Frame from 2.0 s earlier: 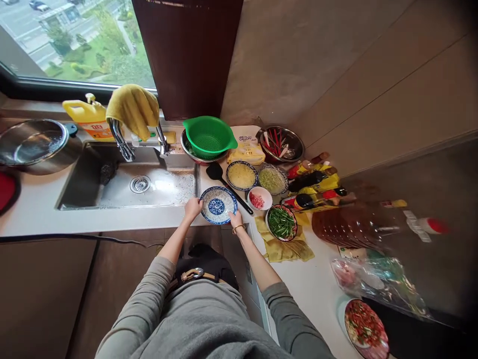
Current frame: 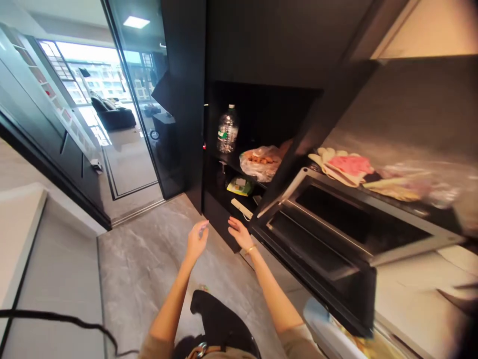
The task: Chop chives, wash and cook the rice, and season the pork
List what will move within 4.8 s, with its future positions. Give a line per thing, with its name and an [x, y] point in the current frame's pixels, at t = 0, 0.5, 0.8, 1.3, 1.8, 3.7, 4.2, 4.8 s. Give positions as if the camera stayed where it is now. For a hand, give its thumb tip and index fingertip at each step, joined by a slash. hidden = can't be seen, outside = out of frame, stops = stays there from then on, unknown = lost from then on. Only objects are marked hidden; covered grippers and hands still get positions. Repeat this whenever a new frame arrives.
red rice bag with white handle: hidden hidden hidden [199, 131] [202, 140] [184, 132] [178, 168] outside
tall black cabinet door: [187, 110] [187, 110] [184, 95] [160, 91] [150, 107] [164, 119] [164, 119] hidden
left hand: [205, 229]/[209, 223] [173, 169]/[175, 168] [175, 140]/[177, 141] [169, 128]/[165, 128] [139, 120]/[132, 118] unknown
right hand: [226, 227]/[227, 218] [202, 145]/[207, 139] [200, 134]/[205, 129] [175, 145]/[175, 138] [204, 142]/[208, 141] [192, 141]/[189, 145] [180, 179]/[173, 183] outside

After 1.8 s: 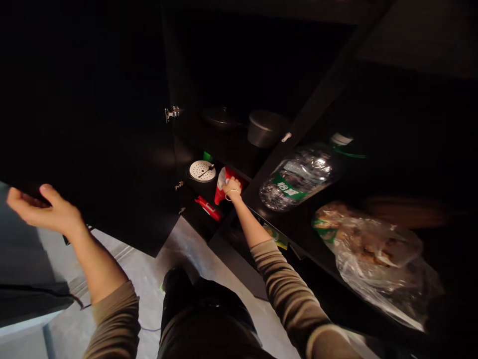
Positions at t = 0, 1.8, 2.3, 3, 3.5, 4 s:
red rice bag with white handle: [225, 184] [197, 192] outside hidden hidden hidden
tall black cabinet door: [86, 130] [139, 152] [139, 152] hidden hidden hidden
right hand: [224, 185]/[231, 179] [214, 205]/[210, 216] outside unknown

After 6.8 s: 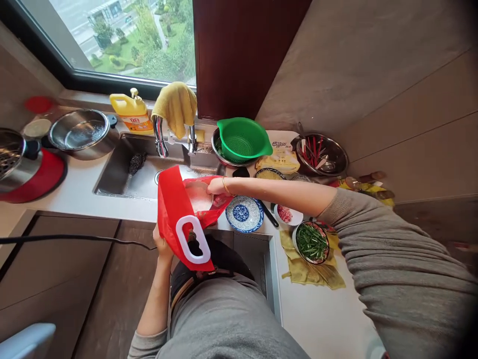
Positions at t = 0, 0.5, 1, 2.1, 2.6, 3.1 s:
red rice bag with white handle: [187, 217] hidden hidden hidden [203, 207] [203, 207]
small pale scoop bowl: hidden [208, 199] [209, 198] [247, 186] [258, 211] [249, 211]

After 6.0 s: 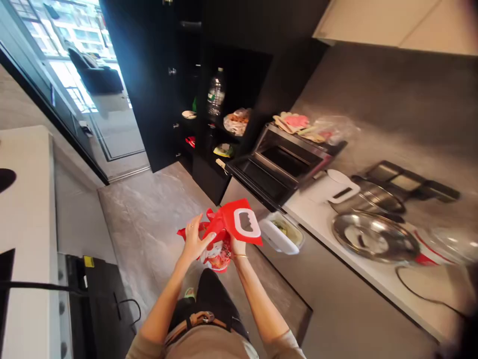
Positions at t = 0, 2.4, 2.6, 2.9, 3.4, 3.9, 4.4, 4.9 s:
red rice bag with white handle: [223, 233] [204, 113] [204, 113] [204, 113] [204, 113] hidden hidden hidden
tall black cabinet door: [146, 90] [146, 90] [146, 90] [154, 76] [186, 80] [191, 66] [190, 92] hidden
left hand: [213, 232]/[205, 216] [170, 100]/[170, 96] [144, 87]/[135, 81] [135, 83]/[132, 81] [173, 99]/[176, 95] [200, 99]/[203, 94] [203, 115]/[208, 112] [180, 199]/[176, 207]
right hand: [221, 216]/[222, 214] [177, 105]/[179, 106] [153, 96]/[152, 96] [144, 101]/[142, 101] [166, 92]/[171, 89] [194, 89]/[199, 82] [196, 116]/[201, 115] [181, 195]/[183, 197]

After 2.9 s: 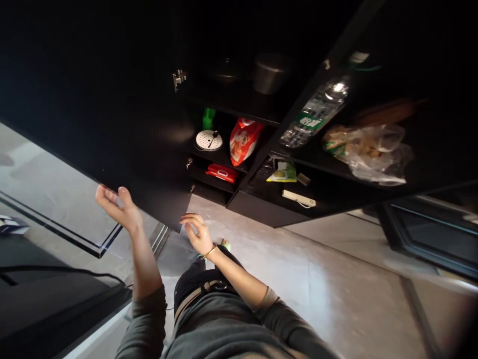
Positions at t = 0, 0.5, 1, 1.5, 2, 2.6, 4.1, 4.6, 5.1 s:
tall black cabinet door: [97, 100] [202, 94] [224, 61] [277, 142] hidden hidden hidden hidden hidden
left hand: [123, 189]/[105, 185] [256, 182]/[253, 165] [286, 141]/[284, 126] [317, 178]/[317, 165] outside outside unknown
right hand: [187, 224]/[179, 225] [262, 189]/[261, 168] [279, 127]/[286, 106] [310, 191]/[315, 180] outside outside unknown

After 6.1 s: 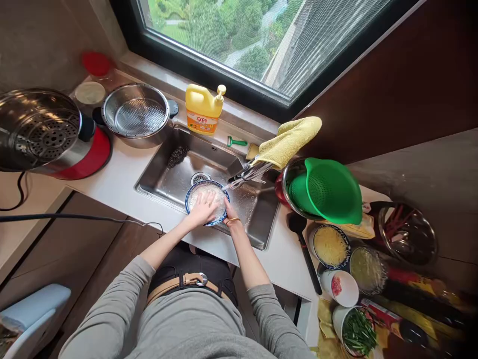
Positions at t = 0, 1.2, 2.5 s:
blue and white patterned bowl: [207, 202] [216, 199] [237, 216]
left hand: [212, 216]/[218, 204] [229, 210]/[226, 195] [235, 215]/[237, 214]
right hand: [222, 195]/[214, 196] [234, 198]/[227, 194] [247, 215]/[241, 213]

